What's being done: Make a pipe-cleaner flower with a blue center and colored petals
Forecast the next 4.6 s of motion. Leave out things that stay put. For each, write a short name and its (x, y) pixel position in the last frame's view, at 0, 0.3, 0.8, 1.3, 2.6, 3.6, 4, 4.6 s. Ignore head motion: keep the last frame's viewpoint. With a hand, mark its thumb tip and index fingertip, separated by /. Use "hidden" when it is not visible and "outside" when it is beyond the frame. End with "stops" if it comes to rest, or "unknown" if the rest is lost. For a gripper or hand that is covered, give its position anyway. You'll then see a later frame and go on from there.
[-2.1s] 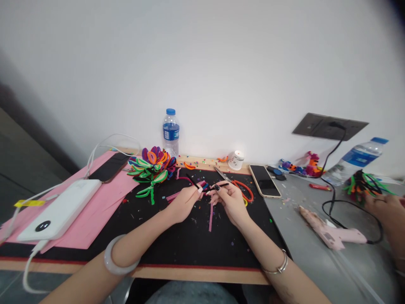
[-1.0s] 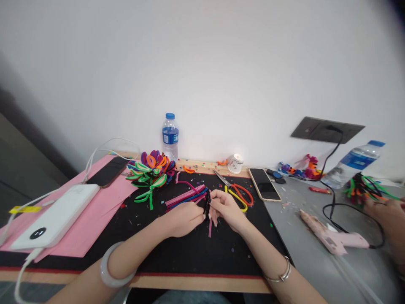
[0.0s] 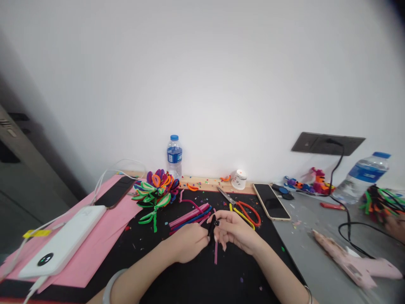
pink and black pipe-cleaner bundle: (213, 225) (213, 226) (212, 216) (213, 213) (212, 216) (205, 216) (210, 223) (212, 230)
left hand: (210, 236)/(207, 251) (211, 235)/(207, 248) (208, 222)/(210, 221) (205, 217)/(210, 209) (206, 214)/(211, 213) (208, 213)/(210, 220) (212, 223)/(210, 234) (214, 234)/(209, 244)
right hand: (217, 223)/(213, 222) (216, 219)/(218, 225) (223, 209)/(225, 214) (224, 207)/(222, 212) (214, 215)/(218, 229) (214, 219)/(214, 224) (213, 226)/(212, 219) (213, 234)/(211, 229)

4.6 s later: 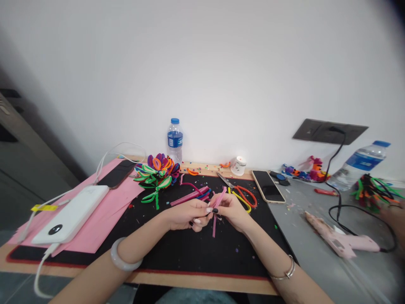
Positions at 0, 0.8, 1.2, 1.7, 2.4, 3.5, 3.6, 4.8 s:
pink and black pipe-cleaner bundle: (213, 207) (212, 204) (211, 205) (211, 206) (213, 202) (215, 204) (215, 205) (209, 195)
left hand: (214, 210)/(209, 219) (212, 206)/(211, 214) (211, 208)/(208, 216) (211, 212)/(208, 219) (213, 206)/(208, 217) (213, 210)/(212, 219) (213, 210)/(212, 219) (211, 196)/(213, 203)
right hand: (213, 210)/(211, 206) (213, 202)/(216, 207) (213, 204)/(212, 208) (212, 207)/(215, 218) (215, 201)/(218, 212) (212, 204)/(216, 206) (213, 204)/(216, 208) (222, 192)/(219, 193)

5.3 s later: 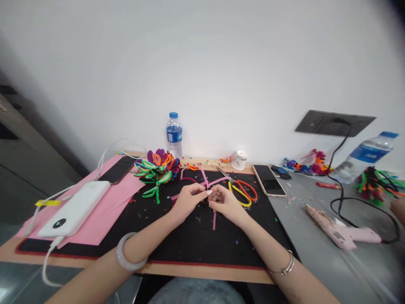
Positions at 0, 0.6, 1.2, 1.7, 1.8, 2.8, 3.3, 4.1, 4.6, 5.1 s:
left hand: (210, 192)/(208, 196) (212, 195)/(210, 195) (210, 191)/(210, 191) (206, 185)/(207, 188) (206, 185)/(207, 188) (207, 191)/(208, 191) (210, 190)/(204, 199) (209, 190)/(203, 198) (207, 188)/(201, 196) (200, 182)/(196, 192)
right hand: (209, 204)/(211, 197) (211, 203)/(213, 200) (214, 200)/(215, 197) (210, 196)/(212, 200) (211, 194)/(213, 199) (216, 190)/(219, 194) (223, 182)/(218, 193) (221, 185)/(225, 194) (222, 183)/(225, 192) (210, 200)/(214, 207)

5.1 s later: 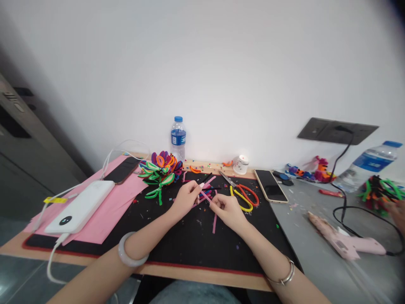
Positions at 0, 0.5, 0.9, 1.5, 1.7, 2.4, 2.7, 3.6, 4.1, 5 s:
pink and black pipe-cleaner bundle: (204, 189) (211, 191) (213, 191) (212, 192) (210, 190) (213, 197) (214, 198) (215, 201) (213, 195) (216, 199)
left hand: (202, 185)/(198, 195) (208, 191)/(202, 199) (211, 194)/(204, 201) (210, 193)/(205, 200) (208, 189)/(209, 191) (211, 196)/(211, 191) (212, 198)/(213, 194) (216, 201)/(214, 196) (213, 193)/(212, 199) (213, 198)/(213, 210)
right hand: (211, 204)/(215, 211) (223, 192)/(222, 197) (225, 189)/(225, 195) (223, 189)/(222, 192) (218, 191)/(217, 195) (220, 189)/(225, 199) (223, 188)/(227, 197) (225, 186)/(228, 196) stops

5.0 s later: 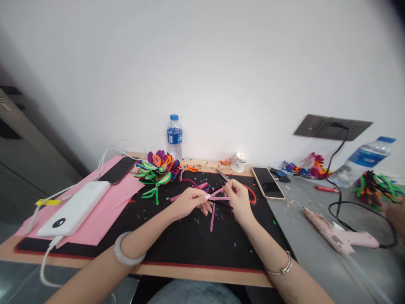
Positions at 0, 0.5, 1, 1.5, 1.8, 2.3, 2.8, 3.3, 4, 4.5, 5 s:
pink and black pipe-cleaner bundle: (213, 197) (208, 189) (209, 191) (210, 196) (210, 194) (209, 193) (205, 188) (210, 193) (211, 198) stops
left hand: (210, 196)/(211, 208) (206, 189)/(208, 198) (206, 191)/(205, 198) (207, 196)/(204, 203) (206, 194)/(203, 202) (206, 193)/(204, 201) (203, 187)/(200, 194) (208, 197)/(207, 203) (210, 202)/(205, 210) stops
right hand: (225, 184)/(227, 193) (218, 189)/(221, 197) (218, 191)/(220, 198) (218, 190)/(219, 195) (219, 188)/(221, 193) (219, 190)/(222, 196) (217, 187)/(214, 191) (215, 191)/(215, 192) (214, 191)/(216, 195) (210, 196)/(215, 199) (213, 194)/(215, 196)

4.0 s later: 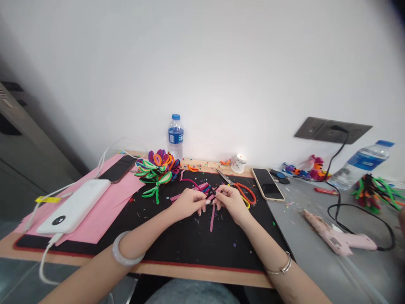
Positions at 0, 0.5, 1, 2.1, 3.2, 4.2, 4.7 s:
pink and black pipe-cleaner bundle: (211, 198) (210, 200) (211, 198) (211, 200) (212, 201) (211, 208) (210, 205)

